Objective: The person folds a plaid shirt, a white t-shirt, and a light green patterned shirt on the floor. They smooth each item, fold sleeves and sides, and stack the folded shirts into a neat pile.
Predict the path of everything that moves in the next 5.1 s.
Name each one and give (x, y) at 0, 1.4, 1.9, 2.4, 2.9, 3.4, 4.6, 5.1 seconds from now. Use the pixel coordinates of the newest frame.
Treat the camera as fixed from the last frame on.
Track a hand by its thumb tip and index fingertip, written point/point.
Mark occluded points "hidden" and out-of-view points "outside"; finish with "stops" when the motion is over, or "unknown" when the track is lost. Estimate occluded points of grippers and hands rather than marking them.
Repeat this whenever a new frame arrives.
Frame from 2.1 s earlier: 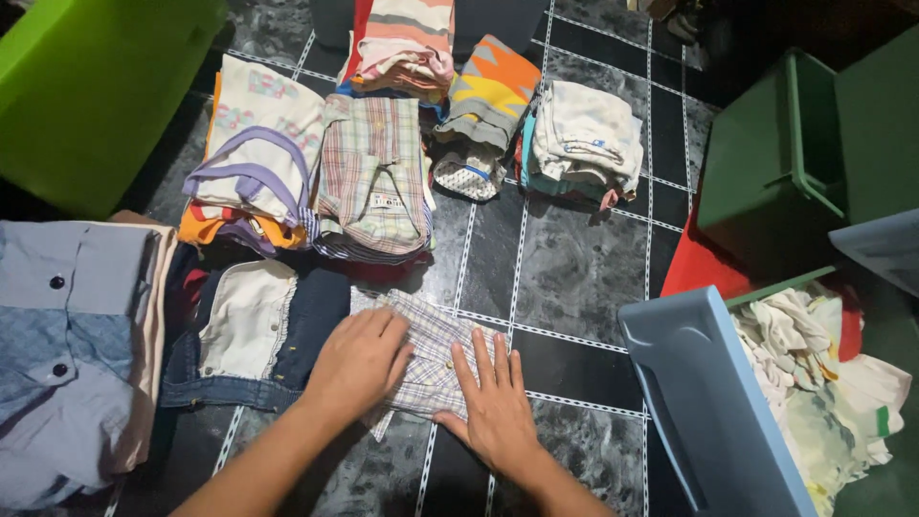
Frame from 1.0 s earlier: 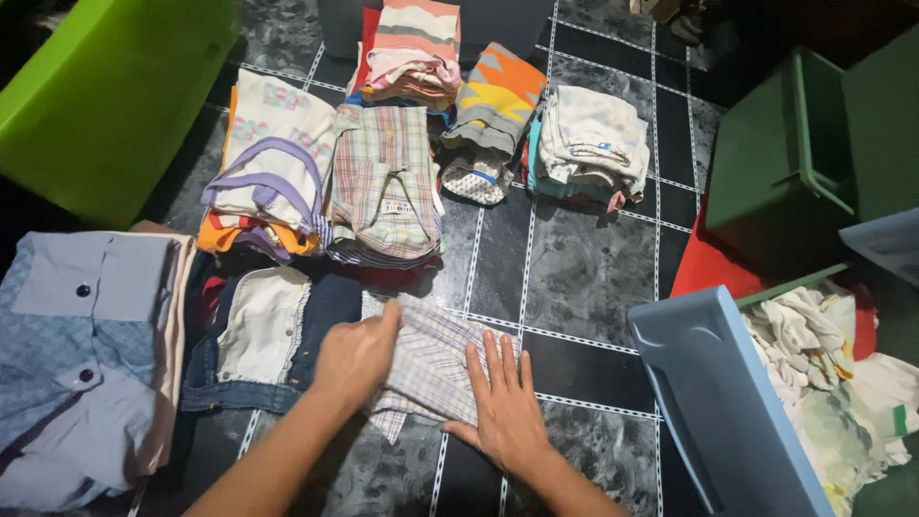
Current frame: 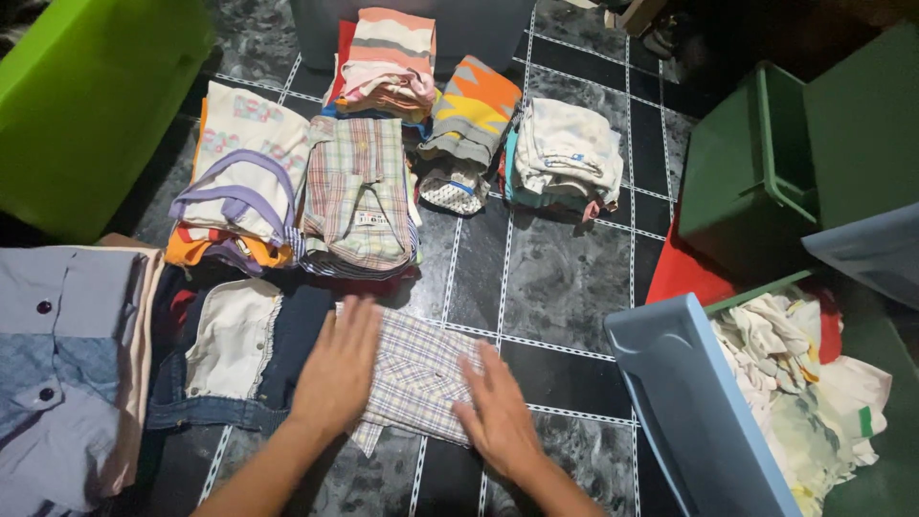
white and purple plaid shirt: (416, 376) (465, 440) (352, 458) (37, 399) (3, 413) (42, 392) stops
small white t-shirt: hidden hidden hidden hidden hidden hidden (842, 430) (631, 399)
left hand: (372, 366)/(374, 311) (444, 378)/(469, 377) (353, 426)/(357, 365) outside (193, 371)/(112, 295) (539, 364)/(555, 302) (713, 426)/(728, 380) (638, 351)/(626, 325)
right hand: (453, 405)/(476, 350) (513, 402)/(492, 379) (411, 419)/(408, 366) (150, 370)/(170, 314) (221, 390)/(237, 357) (528, 357)/(543, 312) (878, 438)/(855, 399) (686, 485)/(639, 408)

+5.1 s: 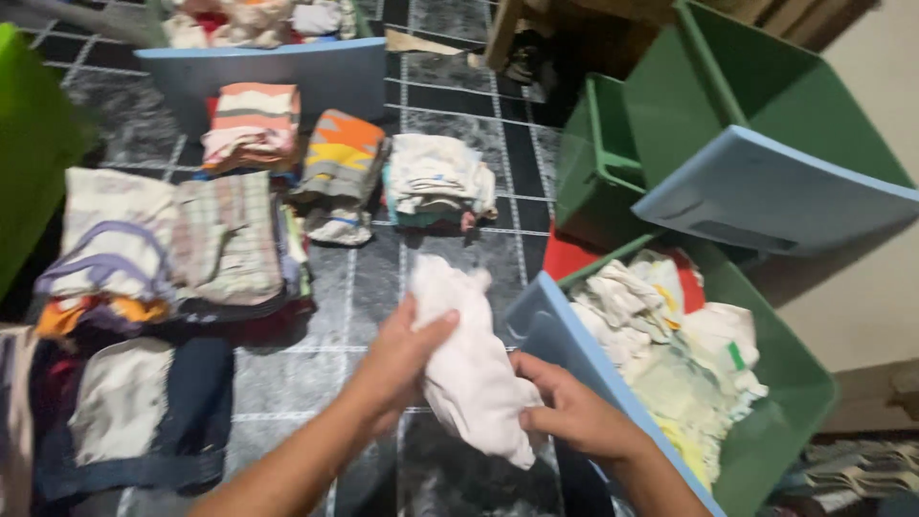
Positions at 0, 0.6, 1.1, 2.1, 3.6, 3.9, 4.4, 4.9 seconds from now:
small white t-shirt: (467, 362) (385, 338) (392, 353) (378, 344) (378, 354) (361, 316) (391, 311) (398, 371)
left hand: (454, 316)/(457, 299) (367, 356)/(361, 334) (308, 366)/(296, 349) (234, 284)/(258, 272) (274, 313)/(288, 315) (233, 293)/(233, 271) (239, 298)/(247, 284) (220, 354)/(246, 347)
right hand: (520, 425)/(486, 371) (432, 336)/(419, 317) (489, 289)/(506, 276) (500, 290)/(476, 301) (490, 338)/(466, 317) (494, 327)/(470, 313) (553, 264)/(558, 257) (550, 298)/(549, 298)

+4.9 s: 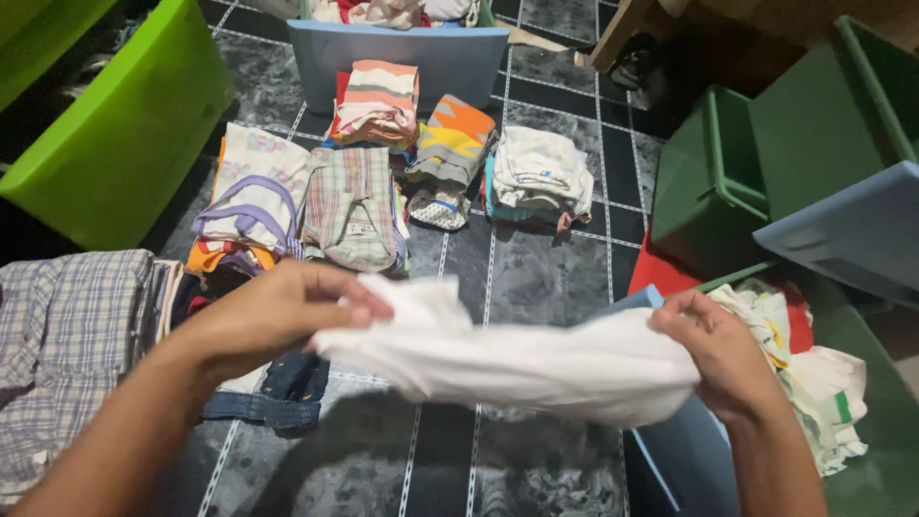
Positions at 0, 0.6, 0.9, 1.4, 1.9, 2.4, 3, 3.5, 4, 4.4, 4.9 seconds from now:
small white t-shirt: (510, 362) (499, 397) (500, 392) (500, 371) (522, 376) (517, 409) (544, 378) (578, 382) (535, 385) (521, 389) (516, 418)
left hand: (365, 317)/(380, 315) (448, 382)/(436, 371) (459, 389)/(447, 381) (445, 382)/(434, 385) (457, 386)/(459, 387) (518, 400)/(518, 329) (533, 410)/(538, 388) (536, 490)/(534, 454) (522, 354)/(538, 346) (496, 375)/(520, 362) (548, 362)/(556, 402)
right hand: (665, 316)/(662, 317) (559, 379)/(582, 377) (557, 384)/(573, 389) (589, 343)/(584, 348) (636, 313)/(630, 313) (518, 372)/(528, 377) (582, 340)/(578, 346) (644, 295)/(635, 294) (563, 347)/(537, 317) (613, 323)/(610, 317) (574, 338)/(524, 343)

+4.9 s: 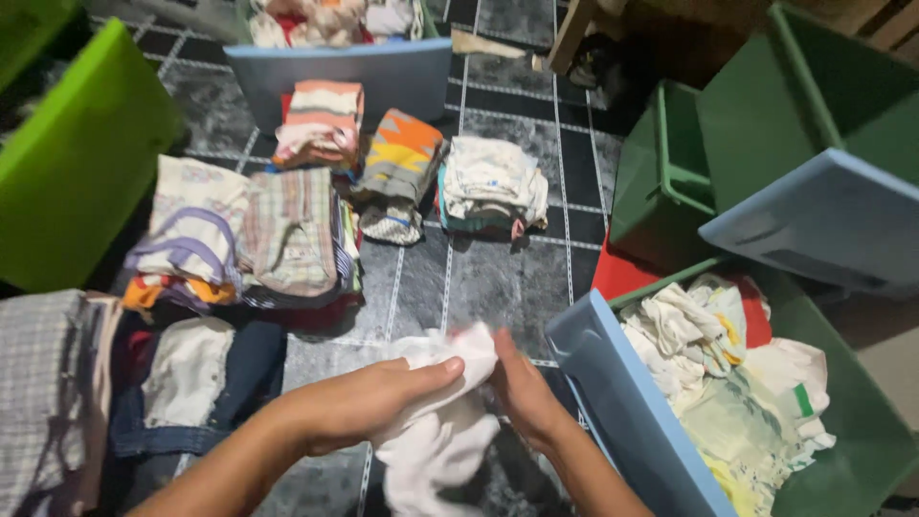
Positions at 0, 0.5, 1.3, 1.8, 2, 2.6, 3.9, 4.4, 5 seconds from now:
small white t-shirt: (438, 424) (435, 361) (446, 330) (464, 360) (452, 359) (485, 339) (467, 289) (438, 284) (421, 380)
left hand: (456, 364)/(473, 405) (420, 369)/(433, 364) (339, 287)/(370, 293) (353, 336)/(351, 318) (389, 338)/(388, 316) (401, 330)/(410, 320) (296, 239)/(297, 222) (291, 247)/(272, 222) (224, 249)/(232, 255)
right hand: (503, 336)/(458, 344) (536, 311)/(517, 311) (586, 329)/(550, 320) (576, 345)/(558, 335) (512, 333)/(492, 332) (590, 293)/(562, 290) (665, 286)/(658, 283) (641, 260)/(636, 253) (662, 310)/(655, 292)

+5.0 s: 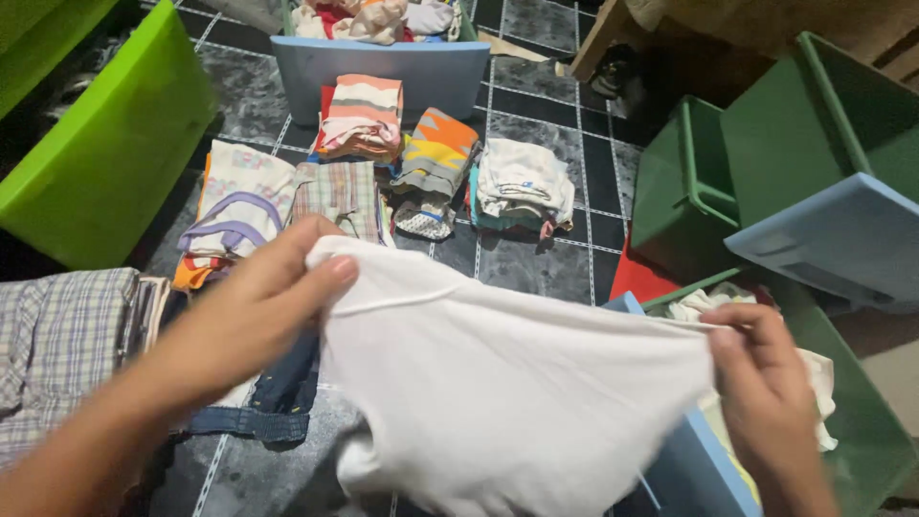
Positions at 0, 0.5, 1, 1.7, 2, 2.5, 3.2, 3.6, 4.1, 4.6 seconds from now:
small white t-shirt: (510, 388) (502, 314) (479, 293) (487, 401) (469, 379) (468, 389) (467, 395) (469, 380) (473, 366) (485, 349)
left hand: (354, 266)/(348, 270) (376, 306)/(368, 293) (375, 216)/(353, 216) (359, 332)/(352, 328) (403, 302)/(391, 295) (358, 367)/(367, 359) (437, 475)/(441, 453) (427, 420)/(430, 413) (411, 377)/(419, 368) (403, 351)/(410, 337)
right hand: (718, 332)/(709, 315) (670, 306)/(661, 296) (655, 295)/(647, 290) (641, 343)/(633, 338) (556, 299)/(564, 301) (555, 358)/(554, 353) (546, 457)/(534, 441) (552, 417)/(545, 407) (564, 386)/(561, 383) (595, 340)/(589, 340)

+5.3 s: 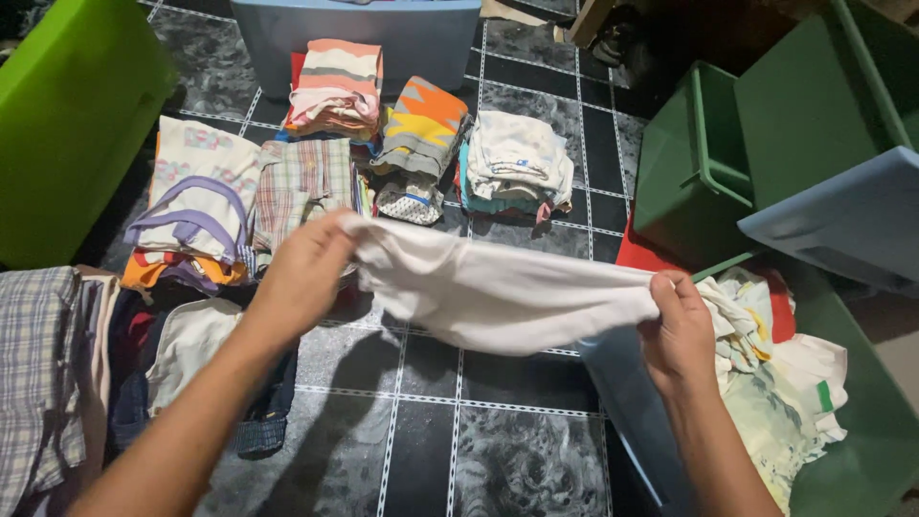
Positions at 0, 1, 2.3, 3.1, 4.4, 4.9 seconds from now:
small white t-shirt: (495, 292) (483, 276) (461, 349) (456, 337) (462, 338) (459, 331)
left hand: (353, 228)/(373, 232) (312, 184)/(330, 212) (373, 406)/(378, 402) (410, 414)/(396, 376) (404, 368)/(416, 340) (428, 390)/(446, 342)
right hand: (660, 277)/(654, 278) (693, 250)/(674, 258) (567, 385)/(563, 380) (537, 360)/(548, 340) (549, 360)/(546, 339) (537, 361)/(556, 323)

